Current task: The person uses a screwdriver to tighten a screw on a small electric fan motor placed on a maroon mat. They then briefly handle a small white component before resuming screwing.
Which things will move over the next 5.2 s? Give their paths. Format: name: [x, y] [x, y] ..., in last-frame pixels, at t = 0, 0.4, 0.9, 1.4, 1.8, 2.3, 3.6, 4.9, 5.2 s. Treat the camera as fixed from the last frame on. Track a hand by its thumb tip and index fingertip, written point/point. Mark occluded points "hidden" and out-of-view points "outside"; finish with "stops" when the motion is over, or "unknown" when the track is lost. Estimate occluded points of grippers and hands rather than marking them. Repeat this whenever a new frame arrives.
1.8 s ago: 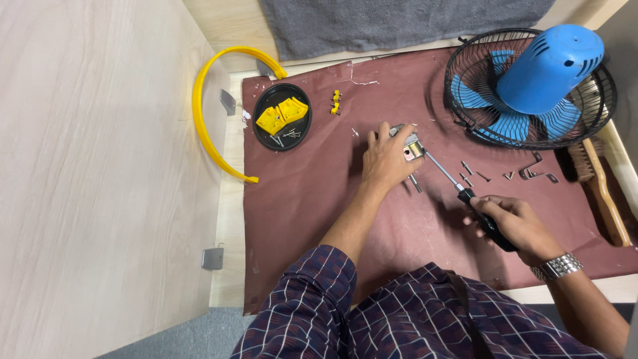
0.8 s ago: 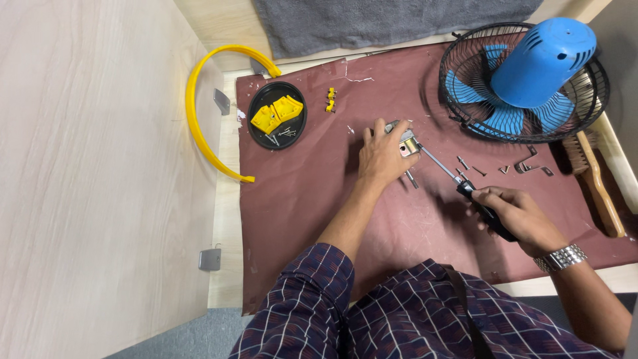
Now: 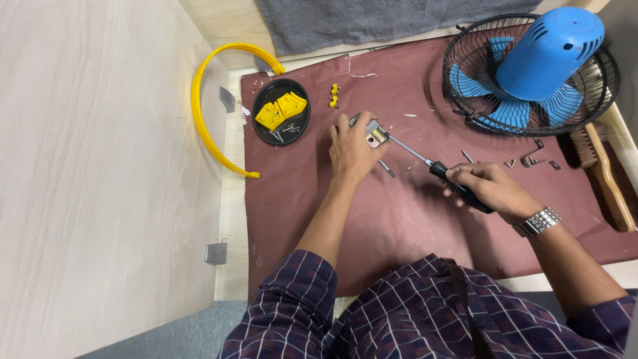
right hand: [452, 175]/[443, 185] [453, 165]/[443, 176] [456, 168]/[448, 176] [459, 168]/[454, 177] [448, 176]/[447, 184] [453, 170]/[448, 182] [445, 176]/[440, 184] [440, 181]/[441, 182] [442, 175]/[437, 184]

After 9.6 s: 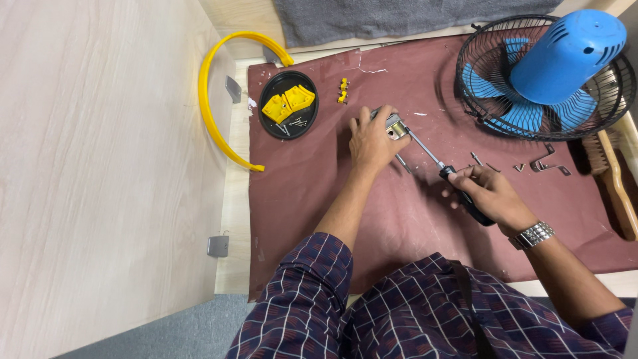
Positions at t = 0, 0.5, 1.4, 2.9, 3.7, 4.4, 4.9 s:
left hand: [406, 139]/[395, 114] [409, 137]/[396, 113] [405, 122]/[395, 114] stops

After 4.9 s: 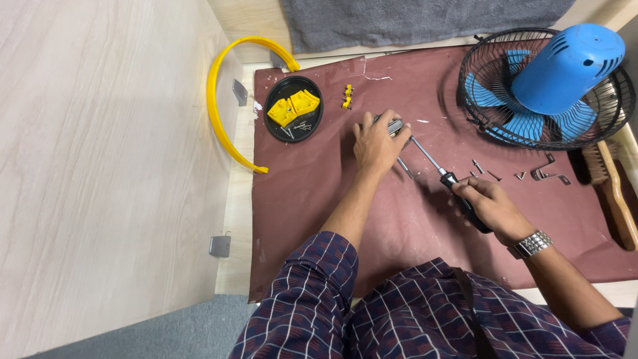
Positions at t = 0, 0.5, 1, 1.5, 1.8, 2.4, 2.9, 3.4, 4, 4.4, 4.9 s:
left hand: [409, 129]/[399, 120] [409, 129]/[399, 121] [404, 116]/[397, 118] [398, 115]/[395, 113] [399, 119]/[395, 115] [418, 134]/[399, 119] [410, 134]/[398, 117] [409, 135]/[398, 117] [405, 128]/[396, 118] stops
right hand: [457, 187]/[450, 193] [461, 180]/[447, 194] [462, 181]/[447, 195] [454, 185]/[452, 197] [456, 188]/[469, 182] [459, 183]/[447, 194] [461, 182]/[451, 191] [459, 181]/[450, 195] [445, 192]/[450, 190] [450, 185]/[449, 194] [450, 187]/[448, 194]

